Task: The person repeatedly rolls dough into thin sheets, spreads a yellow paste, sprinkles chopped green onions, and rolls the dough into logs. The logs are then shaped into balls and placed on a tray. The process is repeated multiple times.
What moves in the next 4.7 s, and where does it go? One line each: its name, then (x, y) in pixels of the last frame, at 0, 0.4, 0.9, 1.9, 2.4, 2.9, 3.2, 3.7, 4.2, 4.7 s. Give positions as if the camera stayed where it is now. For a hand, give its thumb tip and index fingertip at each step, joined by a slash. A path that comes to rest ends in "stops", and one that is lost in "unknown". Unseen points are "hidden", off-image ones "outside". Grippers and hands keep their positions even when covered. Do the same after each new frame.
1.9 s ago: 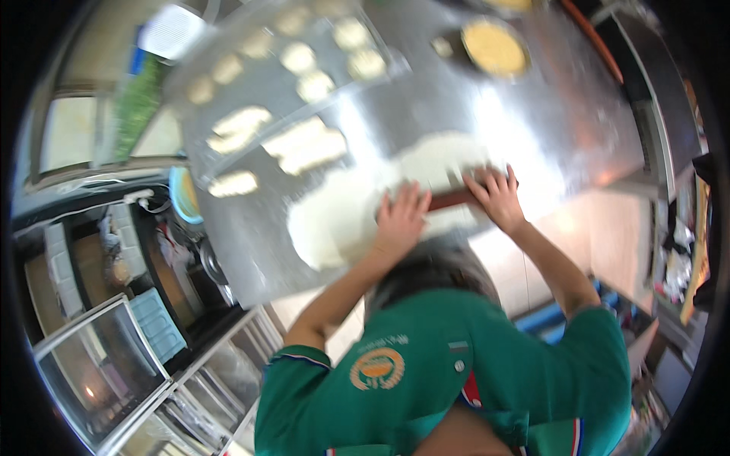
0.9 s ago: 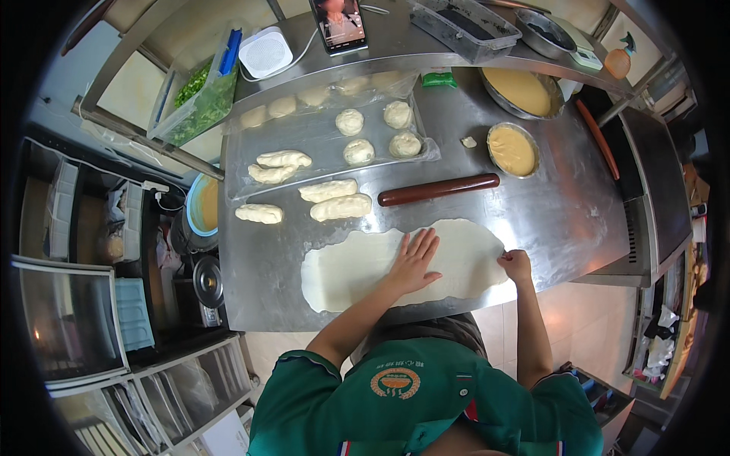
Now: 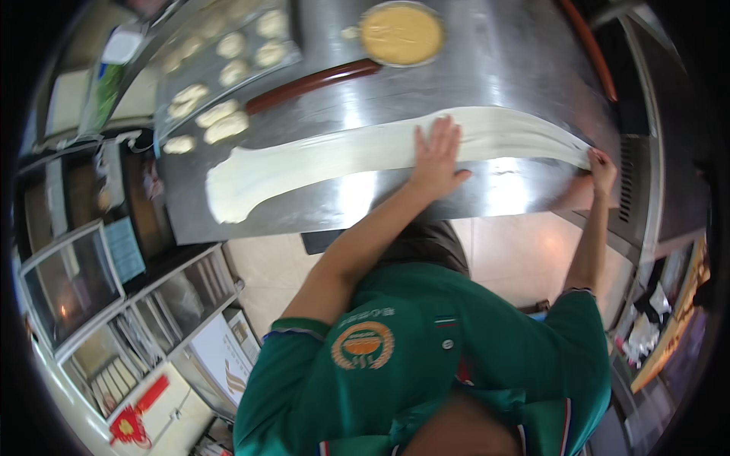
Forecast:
dark red-brown rolling pin: (314, 82) (314, 82) (312, 90) (253, 217) (288, 123) (297, 110) (305, 107) stops
thin rolled dough sheet: (399, 145) (383, 149) (320, 156) (347, 153) (389, 162) stops
small metal bowl of yellow paste: (400, 34) (400, 34) (400, 34) (400, 34) (400, 34) (400, 34) (402, 25) (374, 12) (527, 55) (567, 12)
left hand: (460, 165)/(453, 126) (391, 158)/(376, 122) (237, 180)/(215, 167) (244, 236)/(224, 221) (265, 154)/(257, 134) (298, 134)/(285, 105) (314, 121)/(307, 98) (310, 122)/(304, 99) (305, 123)/(299, 99) (295, 130)/(294, 103)
right hand: (592, 146)/(593, 142) (593, 145)/(577, 138) (333, 100)/(319, 79) (250, 226)/(237, 218) (316, 188)/(294, 157) (430, 85)/(429, 86) (440, 41)/(435, 46) (407, 31)/(408, 35) (547, 86)/(543, 87) outside

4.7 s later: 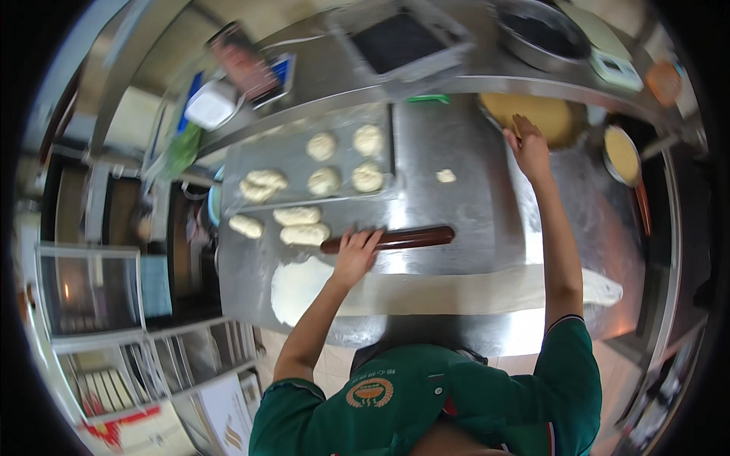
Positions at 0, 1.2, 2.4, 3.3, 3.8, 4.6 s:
large metal bowl of yellow paste: (533, 117) (516, 181) (491, 172) (490, 180) stops
left hand: (374, 255)/(379, 230) (460, 180)/(459, 164) (462, 226)/(458, 209) (317, 286)/(303, 263) (310, 275)/(293, 258) (318, 277)/(298, 260)
right hand: (512, 133)/(522, 126) (516, 159)/(519, 161) (495, 182)/(496, 177) (407, 314)/(405, 282) (559, 282)/(545, 272) (389, 310)/(410, 281)

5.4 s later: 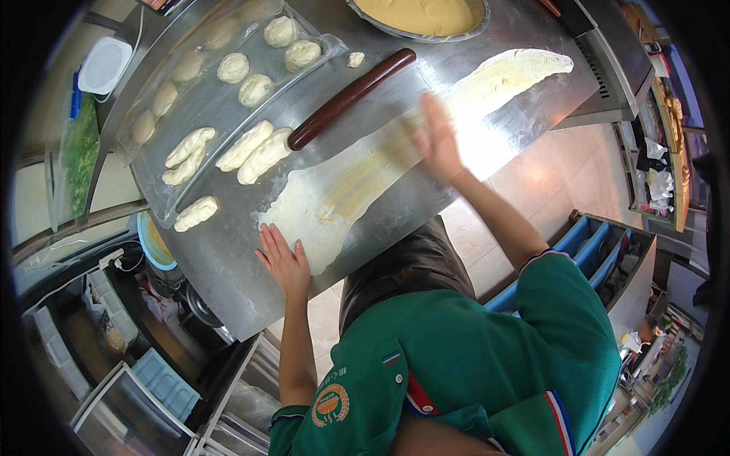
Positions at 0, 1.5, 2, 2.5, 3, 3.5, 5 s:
left hand: (298, 243)/(271, 226) (299, 245)/(271, 230) (276, 251)/(249, 240) (277, 264)/(251, 255) (275, 267)/(250, 259) stops
right hand: (403, 139)/(414, 104) (399, 174)/(407, 129) (303, 267)/(276, 238) (418, 30)/(428, 30) (329, 234)/(297, 201) (318, 284)/(286, 268) (320, 279)/(290, 272)

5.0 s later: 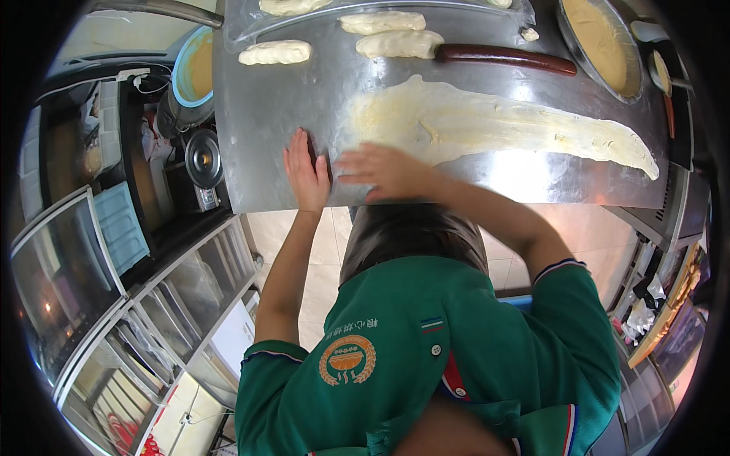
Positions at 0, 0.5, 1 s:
right hand: (367, 191)/(342, 167) (431, 139)/(431, 100) (506, 144)/(527, 111)

